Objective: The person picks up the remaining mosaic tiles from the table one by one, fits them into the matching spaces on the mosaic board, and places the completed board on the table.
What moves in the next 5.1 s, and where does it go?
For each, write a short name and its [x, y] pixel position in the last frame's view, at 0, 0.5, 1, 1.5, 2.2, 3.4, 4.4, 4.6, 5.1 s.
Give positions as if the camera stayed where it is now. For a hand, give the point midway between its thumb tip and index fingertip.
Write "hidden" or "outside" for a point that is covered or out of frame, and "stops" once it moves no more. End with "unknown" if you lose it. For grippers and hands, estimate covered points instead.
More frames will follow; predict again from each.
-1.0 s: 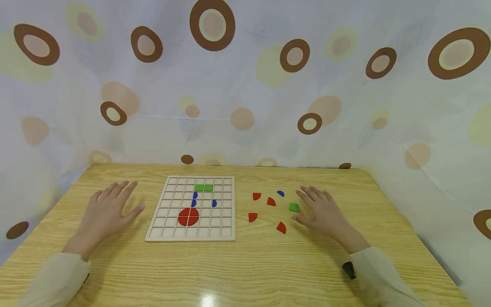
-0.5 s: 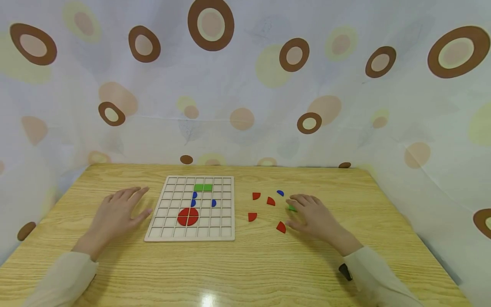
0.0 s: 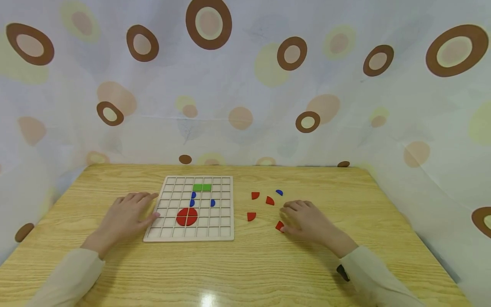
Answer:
red quarter-circle tile: [279, 226] [280, 226] [280, 226] [280, 226] [280, 225] [276, 216] [255, 209] [249, 210] [233, 213]
right hand: [286, 217] [283, 224] [284, 225] [284, 225] [284, 225] [280, 215] [258, 209] [252, 209] [238, 211]

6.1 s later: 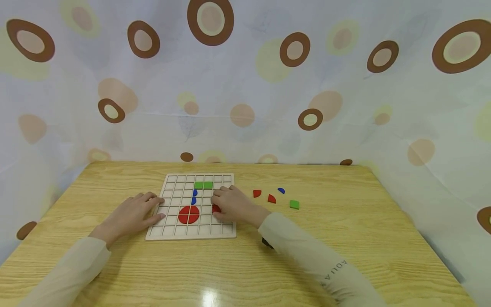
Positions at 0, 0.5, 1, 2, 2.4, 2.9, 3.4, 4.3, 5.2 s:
right hand: [221, 207] [220, 206] [220, 206] [224, 208] [224, 208] [230, 204] [243, 203] [258, 212] [258, 212]

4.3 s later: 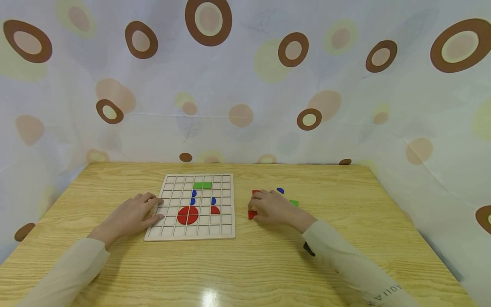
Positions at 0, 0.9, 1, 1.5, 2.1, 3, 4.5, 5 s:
red quarter-circle tile: [252, 214] [252, 215] [252, 215] [251, 215] [248, 212] [226, 217] [215, 219] [215, 218]
right hand: [257, 212] [257, 213] [256, 213] [256, 212] [253, 210] [230, 214] [220, 217] [220, 215]

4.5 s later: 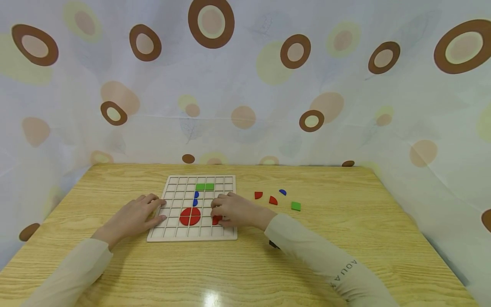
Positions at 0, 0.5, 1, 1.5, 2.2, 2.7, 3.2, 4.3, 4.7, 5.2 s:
right hand: [222, 218] [222, 217] [223, 215] [226, 212] [246, 204] [260, 198] [263, 194] [262, 195] [264, 195] [266, 193]

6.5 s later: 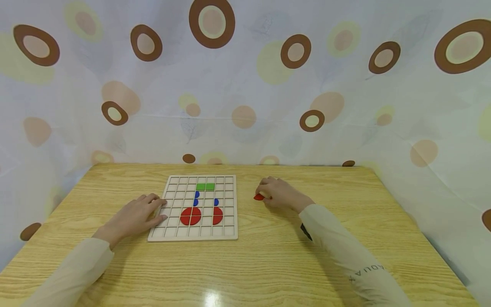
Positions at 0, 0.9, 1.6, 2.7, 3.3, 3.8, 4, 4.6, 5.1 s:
red quarter-circle tile: [259, 197] [259, 197] [259, 197] [247, 200] [229, 208] [219, 214] [215, 217] [209, 219] [208, 220]
right hand: [265, 196] [266, 197] [265, 197] [254, 200] [237, 207] [225, 213] [223, 215] [217, 218] [217, 219]

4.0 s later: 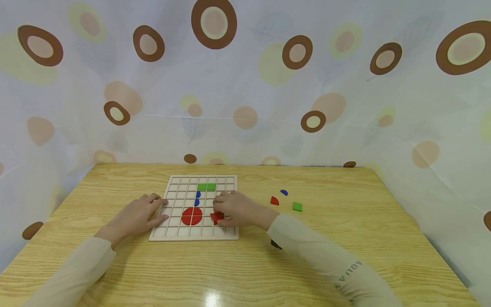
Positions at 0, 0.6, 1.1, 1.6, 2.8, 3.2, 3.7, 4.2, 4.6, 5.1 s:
right hand: [224, 215] [218, 218] [218, 219] [218, 219] [219, 218] [222, 212] [235, 208] [252, 203] [265, 200] [275, 200]

